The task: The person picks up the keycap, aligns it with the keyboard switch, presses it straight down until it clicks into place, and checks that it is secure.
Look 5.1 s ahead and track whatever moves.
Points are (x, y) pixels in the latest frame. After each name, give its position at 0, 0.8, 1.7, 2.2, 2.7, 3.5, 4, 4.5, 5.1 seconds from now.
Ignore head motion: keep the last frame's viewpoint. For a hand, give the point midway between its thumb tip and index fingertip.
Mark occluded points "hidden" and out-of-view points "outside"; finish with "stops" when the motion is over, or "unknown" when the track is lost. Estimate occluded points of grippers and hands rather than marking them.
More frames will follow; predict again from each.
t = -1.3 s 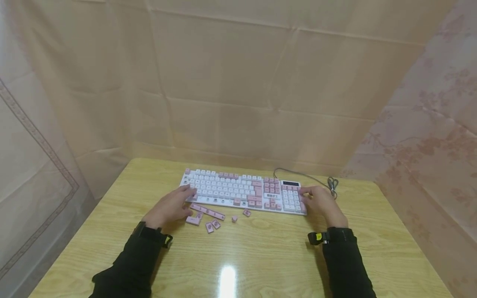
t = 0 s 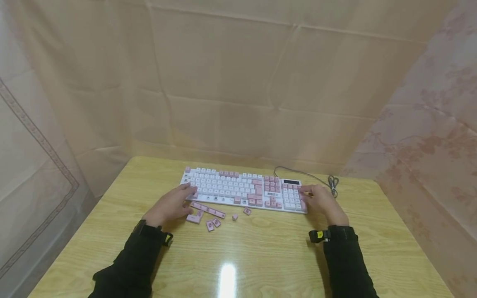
right hand: (301, 193) (302, 193) (301, 194) (299, 194) (297, 192) (259, 203) (251, 214) (250, 215) (250, 220)

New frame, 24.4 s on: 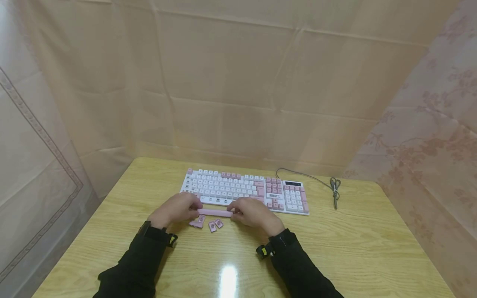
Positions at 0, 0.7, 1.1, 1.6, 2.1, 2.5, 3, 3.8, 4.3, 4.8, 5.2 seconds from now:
long pink spacebar keycap: (215, 213) (214, 214) (214, 214) (215, 213) (217, 201) stops
left hand: (202, 213) (201, 213) (202, 214) (204, 213) (205, 201) stops
right hand: (229, 214) (229, 214) (228, 218) (230, 216) (232, 206) (232, 201) stops

